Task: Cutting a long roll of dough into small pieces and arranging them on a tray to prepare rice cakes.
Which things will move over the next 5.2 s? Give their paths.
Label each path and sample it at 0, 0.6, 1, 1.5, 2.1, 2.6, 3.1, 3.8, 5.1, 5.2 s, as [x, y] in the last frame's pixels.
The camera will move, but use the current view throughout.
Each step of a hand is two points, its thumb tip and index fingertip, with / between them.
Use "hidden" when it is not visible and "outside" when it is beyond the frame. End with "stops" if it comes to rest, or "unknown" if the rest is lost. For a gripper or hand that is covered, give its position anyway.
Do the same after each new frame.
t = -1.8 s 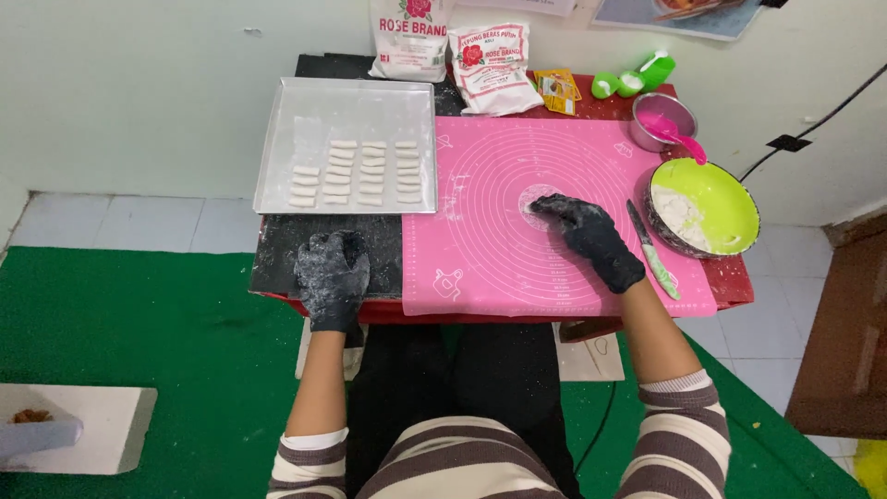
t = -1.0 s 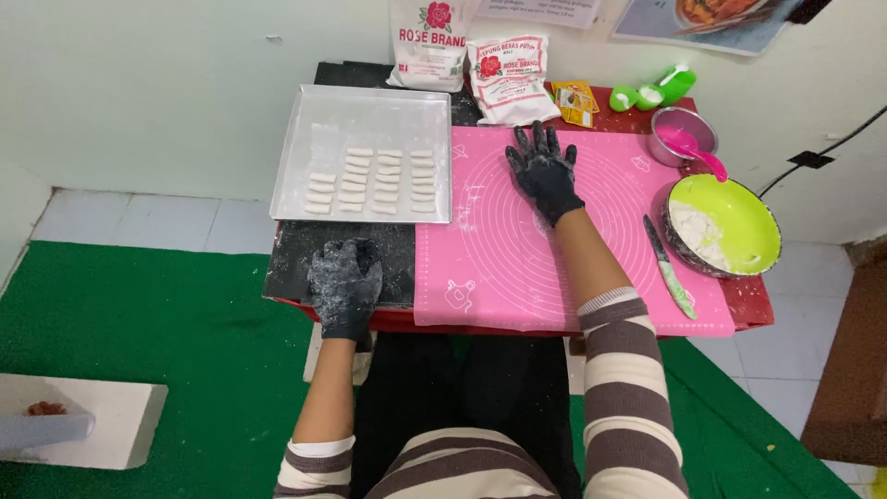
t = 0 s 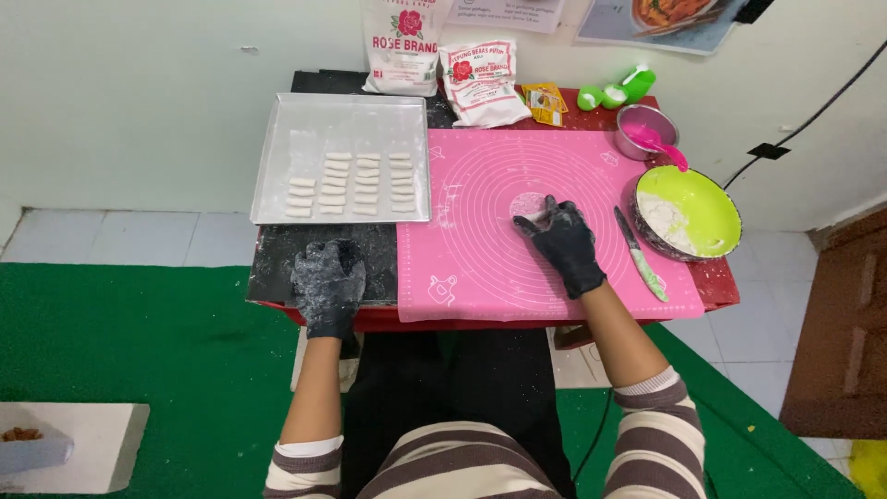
lump of white dough: hidden hidden hidden hidden hidden hidden hidden [705, 208] [511, 170] [520, 162]
left hand: [361, 262]/[343, 251] [359, 260]/[346, 254] [353, 257]/[341, 252] [351, 255]/[338, 250] [350, 259]/[336, 253] [349, 257]/[336, 251] [350, 257]/[339, 252] [347, 262]/[336, 251] [502, 157]/[507, 147] [489, 157]/[499, 149]
right hand: [516, 222]/[547, 198] [518, 220]/[528, 212] [564, 200]/[564, 194] [672, 195]/[675, 193] [645, 210]/[660, 203] [645, 203]/[666, 201] [652, 204]/[665, 203] [717, 199]/[708, 192] [529, 147]/[535, 140] [534, 140]/[536, 126]

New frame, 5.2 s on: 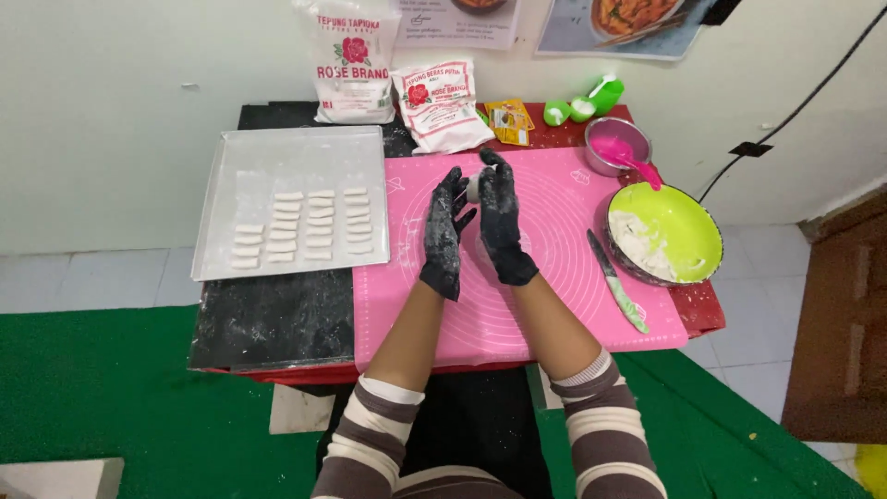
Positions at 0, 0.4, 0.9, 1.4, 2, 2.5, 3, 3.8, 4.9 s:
lump of white dough: [474, 187] [442, 197] [431, 208] [447, 206] [449, 202] [444, 212] [456, 229] [454, 227] [457, 216]
left hand: [441, 184]/[454, 173] [425, 175]/[441, 172] [403, 162]/[441, 152] [426, 171]/[459, 168] [435, 165]/[469, 169] [437, 175]/[461, 187] [435, 180]/[464, 192] [431, 182]/[475, 197] [415, 167]/[447, 190]
right hand: [485, 165]/[486, 149] [487, 173]/[458, 152] [457, 185]/[483, 144] [425, 212]/[432, 186] [432, 204]/[437, 181] [460, 188]/[466, 156] [445, 208]/[451, 199] [448, 192]/[456, 216] [464, 180]/[466, 202]

